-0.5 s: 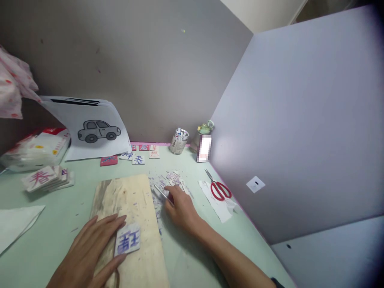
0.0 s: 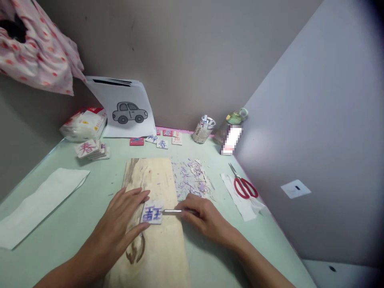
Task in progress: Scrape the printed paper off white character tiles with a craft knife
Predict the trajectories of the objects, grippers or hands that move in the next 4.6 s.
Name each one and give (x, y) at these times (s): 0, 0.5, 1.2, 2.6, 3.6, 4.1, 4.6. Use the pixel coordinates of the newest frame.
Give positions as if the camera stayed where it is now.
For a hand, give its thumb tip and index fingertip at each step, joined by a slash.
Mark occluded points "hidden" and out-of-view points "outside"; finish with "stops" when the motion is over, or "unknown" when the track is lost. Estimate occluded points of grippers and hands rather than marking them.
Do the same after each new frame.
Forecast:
silver craft knife: (175, 211) (177, 209) (171, 206) (170, 204) (168, 201) (170, 196) (173, 207)
left hand: (146, 220)/(149, 195) (153, 222)/(151, 193) (150, 214)/(151, 189) (145, 212)/(147, 189) (143, 212)/(146, 189) (142, 212)/(145, 188) (146, 214)/(151, 187)
right hand: (183, 212)/(177, 214) (182, 210)/(176, 209) (181, 208)/(172, 206) (180, 206)/(171, 204) (178, 205)/(169, 203) (180, 200)/(172, 199) (181, 208)/(171, 206)

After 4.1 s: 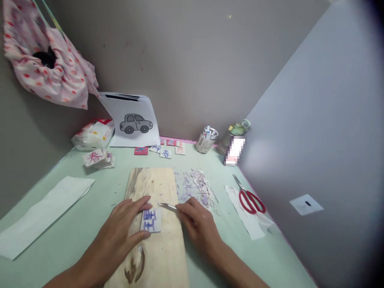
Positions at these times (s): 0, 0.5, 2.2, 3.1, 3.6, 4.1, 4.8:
white tile with blue 理 character: (151, 221) (152, 218) hidden (81, 182) (123, 201) (143, 231) (143, 231)
silver craft knife: (172, 207) (175, 220) (168, 251) (179, 187) (173, 182) (146, 208) (155, 219)
white paper tissue: (48, 212) (48, 212) (48, 212) (48, 212) (48, 212) (60, 196) (148, 159)
stack of white character tiles: (99, 159) (99, 159) (99, 159) (99, 159) (99, 159) (99, 159) (108, 158)
right hand: (182, 212)/(174, 211) (183, 221)/(173, 218) (165, 246)/(148, 256) (174, 175)/(174, 173) (163, 182)/(164, 178) (158, 215)/(152, 217) (147, 153)/(150, 154)

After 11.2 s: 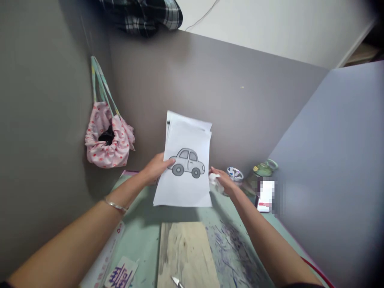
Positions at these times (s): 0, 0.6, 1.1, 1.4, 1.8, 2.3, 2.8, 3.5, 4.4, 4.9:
white paper tissue: (215, 181) (149, 183) (164, 182) (136, 192) (156, 202) (165, 218) (240, 211) (246, 209) (213, 203) (211, 177)
paper sheets with car drawing: (186, 163) (170, 123) (173, 124) (179, 141) (175, 137) (165, 158) (152, 185) (148, 189) stops
red tile with blue character: (166, 200) (166, 200) (166, 200) (166, 200) (166, 200) (166, 200) (166, 200) (166, 200) (195, 218) (199, 214)
left hand: (179, 160)/(178, 159) (155, 122)/(159, 118) (160, 125)/(164, 121) (167, 139)/(168, 137) (163, 139)/(162, 136) (154, 154)/(153, 154) (150, 170)/(148, 162) (221, 192)/(218, 184) (205, 211)/(203, 203) (199, 213)/(197, 207)
right hand: (204, 170)/(202, 171) (147, 184)/(147, 178) (164, 184)/(164, 180) (136, 197)/(136, 193) (160, 199)/(157, 201) (170, 217)/(170, 217) (235, 193)/(237, 190) (241, 191)/(244, 192) (220, 208)/(217, 209) (208, 181)/(209, 176)

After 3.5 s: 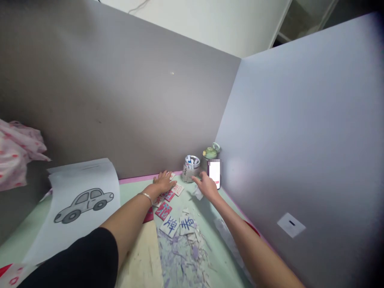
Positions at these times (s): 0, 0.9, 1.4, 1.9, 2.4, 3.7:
white paper tissue: (198, 193) (166, 197) (166, 171) (141, 182) (162, 180) (155, 209)
red tile with blue character: (149, 215) (148, 219) (153, 212) (152, 212) (140, 196) hidden
left hand: (176, 183)/(174, 176) (158, 208)/(158, 200) (151, 212)/(150, 205) (150, 210)/(150, 205) (141, 190)/(142, 189) (92, 280)/(103, 261)
right hand: (193, 177)/(197, 177) (172, 200)/(170, 201) (162, 175)/(164, 170) (141, 183)/(141, 178) (162, 185)/(161, 182) (154, 216)/(155, 210)

